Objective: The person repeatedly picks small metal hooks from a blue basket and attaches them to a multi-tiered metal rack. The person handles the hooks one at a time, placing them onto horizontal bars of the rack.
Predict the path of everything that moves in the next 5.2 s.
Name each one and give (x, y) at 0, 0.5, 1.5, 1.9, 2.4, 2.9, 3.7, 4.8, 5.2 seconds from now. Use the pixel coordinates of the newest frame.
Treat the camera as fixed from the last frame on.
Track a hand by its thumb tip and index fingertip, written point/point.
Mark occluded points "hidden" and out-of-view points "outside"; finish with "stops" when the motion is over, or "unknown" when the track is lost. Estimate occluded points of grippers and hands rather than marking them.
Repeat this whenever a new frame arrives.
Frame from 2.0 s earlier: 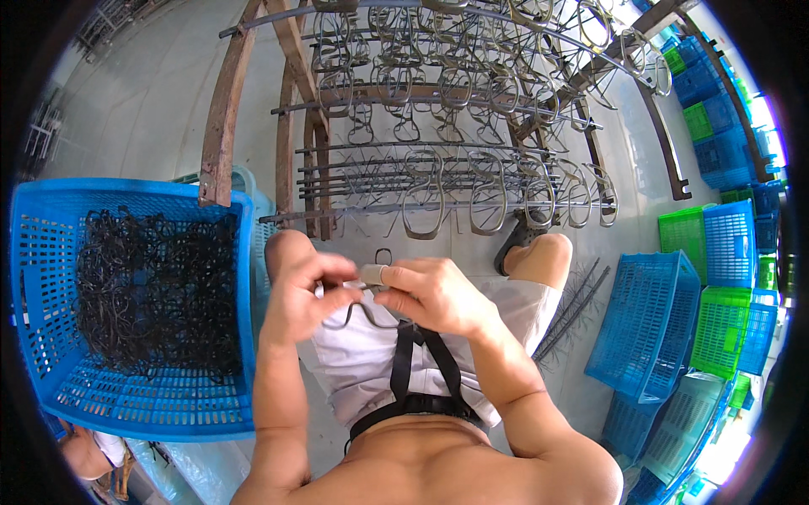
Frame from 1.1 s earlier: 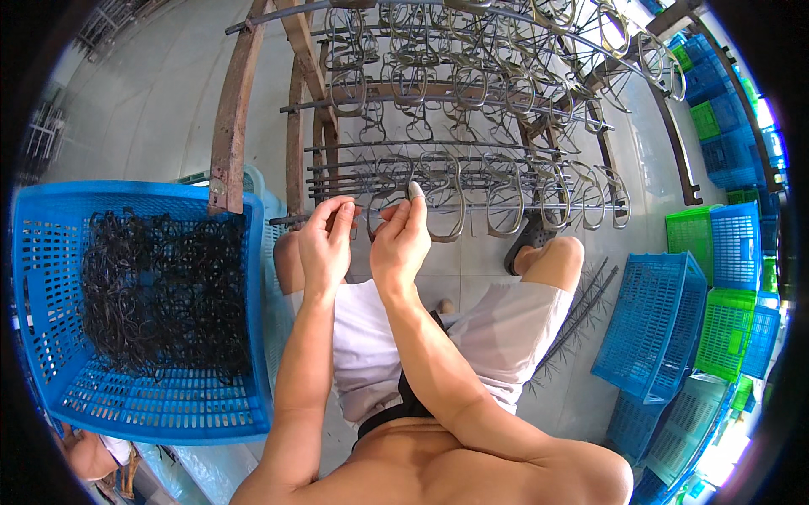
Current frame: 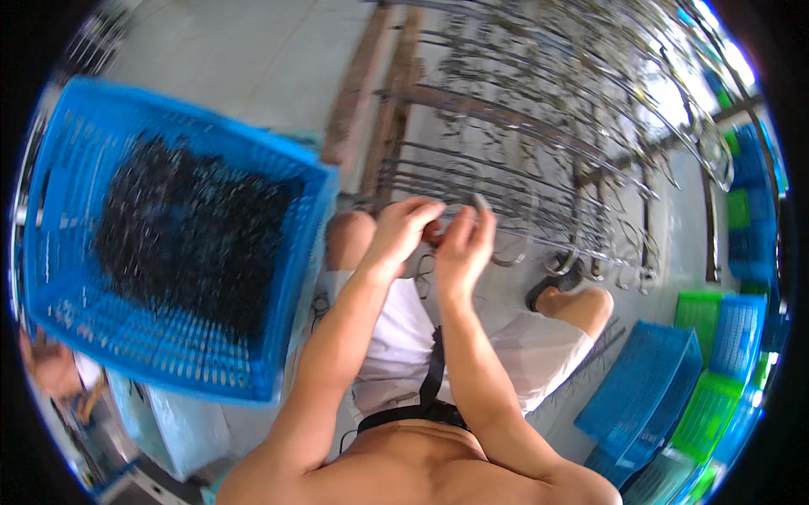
metal hanging rod with clips: (506, 230) (527, 269) (528, 273) (522, 264) (502, 222) (493, 224) stops
bunch of dark eyeglass frames: hidden hidden (219, 220) (221, 233) (238, 235) (310, 272) (504, 324) (537, 321) (530, 315)
dark eyeglass frame: hidden hidden hidden hidden hidden hidden (633, 316) (638, 264) (633, 260)
left hand: (439, 204)/(443, 213) (266, 234)/(252, 226) (216, 236)/(213, 224) (216, 236)/(211, 225) (232, 242)/(226, 226) (318, 292)/(307, 277) (504, 338)/(507, 324) (528, 332)/(538, 302) (523, 326)/(532, 294)
right hand: (466, 211)/(471, 201) (445, 271)/(450, 270) (438, 238)/(451, 251) (444, 243)/(453, 253) (443, 228)/(448, 229) (453, 279)/(448, 261) (628, 316)/(621, 308) (642, 276)/(639, 264) (630, 269)/(633, 260)

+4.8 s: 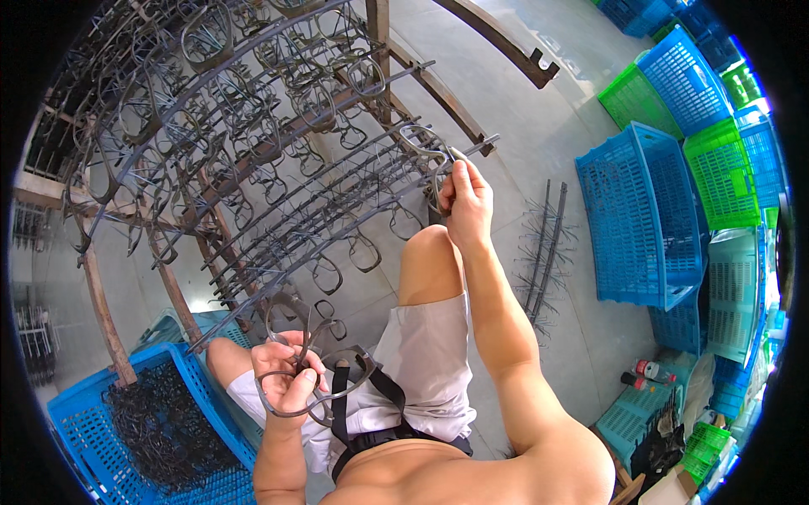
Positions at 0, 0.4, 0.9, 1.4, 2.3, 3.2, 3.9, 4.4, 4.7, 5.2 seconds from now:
bunch of dark eyeglass frames: (307, 360) (301, 358) (278, 358) (301, 356) (314, 339) (306, 347) (298, 371) hidden hidden hidden
dark eyeglass frame: (430, 164) (417, 168) (417, 176) stops
dark eyeglass frame: hidden hidden hidden (352, 334) (375, 192) (367, 201) (378, 199) stops
dark eyeglass frame: hidden hidden hidden hidden hidden hidden (303, 346) (344, 231) (348, 218) (347, 219)
dark eyeglass frame: hidden hidden hidden hidden hidden hidden hidden (303, 391) (326, 371) (358, 378)
left hand: (311, 373)/(285, 350) (307, 368)/(279, 345) (288, 368)/(258, 344) (286, 359)/(283, 334) (313, 349)/(290, 317) (302, 345)/(298, 330) (291, 345)/(289, 329) (298, 370)/(297, 354) (326, 378)/(328, 362) (362, 386)/(361, 376)
right hand: (460, 162)/(448, 154) (434, 174)/(435, 158) (451, 195)/(469, 178) (369, 323)/(361, 302) (392, 190)/(384, 184) (376, 198)/(379, 184) (327, 354)/(314, 318) (373, 249)/(369, 226) (359, 224)/(362, 207) (363, 226)/(362, 210)

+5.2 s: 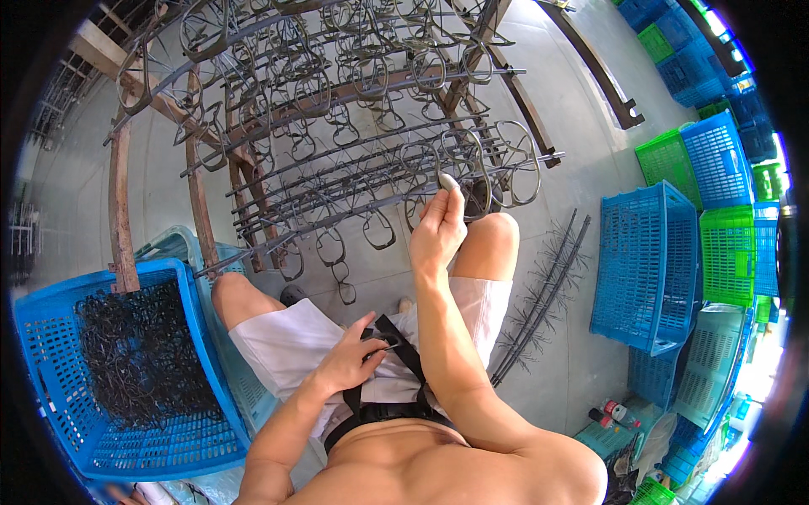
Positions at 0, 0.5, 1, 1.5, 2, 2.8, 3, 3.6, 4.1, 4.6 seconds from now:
dark eyeglass frame: (425, 181) (415, 180) (394, 186) (401, 188) (406, 183) (394, 183) (405, 182) (405, 191) stops
dark eyeglass frame: (379, 343) (371, 336) (369, 326) (345, 310) (352, 312) (354, 312) (350, 313) (350, 288) (359, 200) (340, 205)
left hand: (381, 352)/(382, 342) (357, 338)/(366, 321) (374, 350)/(362, 308) (348, 329)/(344, 314) (357, 330)/(353, 316) (359, 330)/(356, 317) (353, 330)/(350, 316) (323, 297)/(320, 275) (191, 328)/(179, 331) (204, 329)/(198, 332)
right hand: (439, 192)/(441, 177) (433, 189)/(428, 176) (410, 191)/(415, 173) (417, 190)/(419, 173) (426, 186)/(419, 172) (413, 184)/(418, 168) (424, 184)/(424, 169) (362, 278)/(358, 252) (376, 205)/(371, 189) (350, 214)/(357, 191)

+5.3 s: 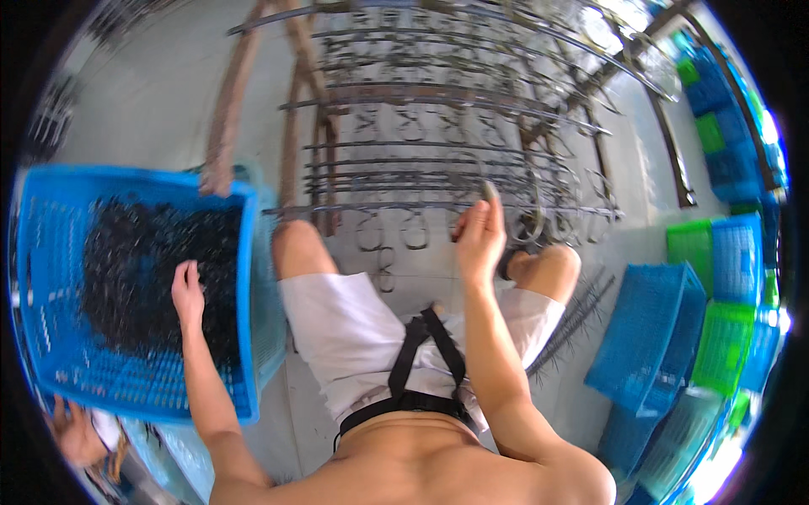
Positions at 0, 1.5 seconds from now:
left hand: (188, 267)/(187, 264) (294, 285)/(295, 273)
right hand: (476, 203)/(477, 190) (431, 203)/(430, 192)

